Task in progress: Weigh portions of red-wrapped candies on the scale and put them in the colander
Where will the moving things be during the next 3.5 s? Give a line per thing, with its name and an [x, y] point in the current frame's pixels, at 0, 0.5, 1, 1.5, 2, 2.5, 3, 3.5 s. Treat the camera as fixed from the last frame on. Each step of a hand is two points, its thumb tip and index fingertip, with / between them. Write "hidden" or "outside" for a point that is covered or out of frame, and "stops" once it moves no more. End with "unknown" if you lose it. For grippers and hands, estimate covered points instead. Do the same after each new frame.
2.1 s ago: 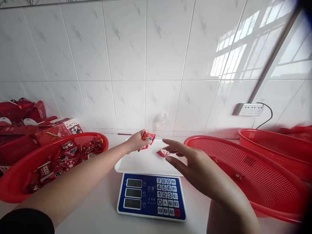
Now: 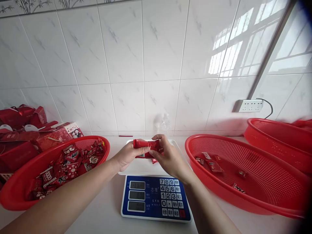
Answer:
red candy packet with yellow print: [141, 144] [141, 139] [144, 149] [148, 150] [146, 148] [145, 152] stops
red candy packet with black character: [152, 149] [155, 156] [155, 156] [156, 153] [157, 163] stops
left hand: [151, 147]/[152, 148] [145, 141]/[144, 138] [147, 156]/[154, 152] [148, 151]/[152, 148] [145, 156]/[157, 153] [139, 148]/[144, 143] [82, 162]/[80, 161] [69, 193]/[77, 187]
right hand: [151, 149]/[152, 140] [162, 145]/[160, 135] [163, 155]/[160, 154] [160, 153]/[153, 154] [164, 150]/[161, 146] [163, 153]/[160, 148] stops

